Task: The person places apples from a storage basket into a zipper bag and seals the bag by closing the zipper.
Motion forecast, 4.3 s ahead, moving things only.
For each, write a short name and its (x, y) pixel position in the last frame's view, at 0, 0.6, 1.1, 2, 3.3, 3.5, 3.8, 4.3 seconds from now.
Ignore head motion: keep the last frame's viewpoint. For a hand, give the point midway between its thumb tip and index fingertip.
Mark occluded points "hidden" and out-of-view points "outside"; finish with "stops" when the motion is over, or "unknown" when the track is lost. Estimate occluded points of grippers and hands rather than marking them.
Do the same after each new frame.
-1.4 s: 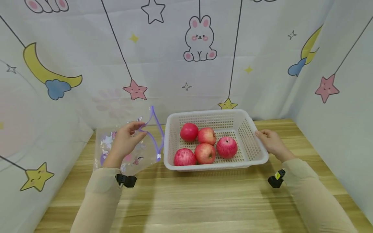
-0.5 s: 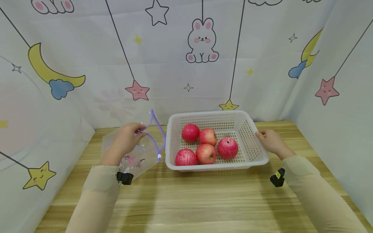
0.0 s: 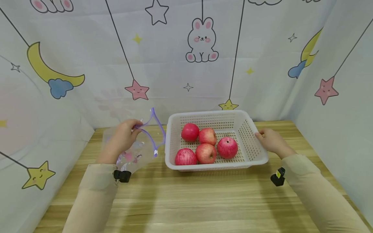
clear zipper bag with purple zip: (135, 144) (142, 141) (146, 140) (148, 140) (152, 139) stops
left hand: (140, 127) (143, 125) (146, 124) (149, 124) (154, 126) stops
right hand: (251, 134) (252, 133) (251, 132) (235, 138) (221, 146) (221, 149) stops

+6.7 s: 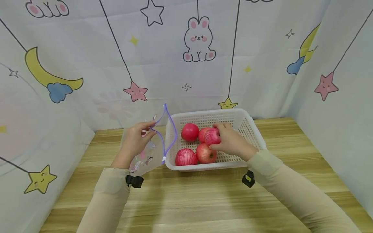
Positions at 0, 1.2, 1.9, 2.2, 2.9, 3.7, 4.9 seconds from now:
striped red apple: (214, 137) (204, 136) (197, 135) (193, 135) (184, 136) (176, 137) (167, 137)
right hand: (207, 136) (199, 134) (192, 133) (188, 134) (180, 133) (172, 134) (166, 134)

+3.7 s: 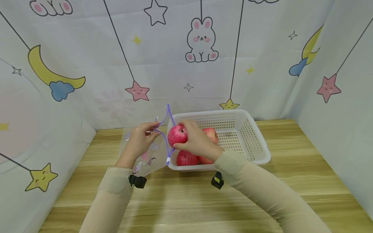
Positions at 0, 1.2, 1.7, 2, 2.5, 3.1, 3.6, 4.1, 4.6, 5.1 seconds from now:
striped red apple: (178, 137) (168, 137) (165, 136) (162, 135) (151, 147) (147, 151) (144, 155) stops
left hand: (158, 128) (156, 128) (155, 127) (153, 124) (151, 123) (144, 120) (145, 122) (146, 123) stops
right hand: (173, 134) (168, 134) (169, 137) (168, 136) (176, 133) (189, 135) (195, 138) (199, 144) (200, 147) (199, 151)

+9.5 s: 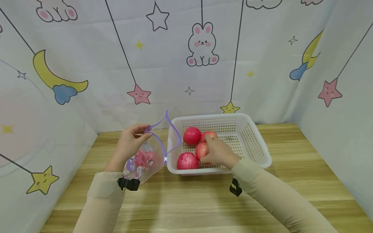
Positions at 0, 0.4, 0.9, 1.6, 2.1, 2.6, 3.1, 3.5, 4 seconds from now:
red-yellow apple: (205, 152) (204, 151) (203, 150) (200, 148) (198, 147) (196, 146) (193, 145) (190, 143) (187, 142)
right hand: (199, 150) (198, 148) (197, 148) (195, 146) (194, 146) (192, 145) (189, 145) (186, 143) (183, 141)

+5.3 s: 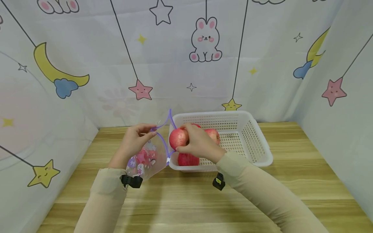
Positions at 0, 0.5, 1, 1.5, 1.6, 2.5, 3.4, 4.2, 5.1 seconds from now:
red-yellow apple: (179, 139) (174, 138) (171, 139) (169, 138) (168, 138) (155, 156) (157, 160) stops
left hand: (154, 129) (153, 130) (152, 131) (150, 130) (150, 130) (150, 128) (149, 124) (147, 118) (147, 121)
right hand: (175, 138) (170, 138) (166, 138) (164, 137) (164, 136) (167, 135) (180, 135) (186, 137) (190, 139)

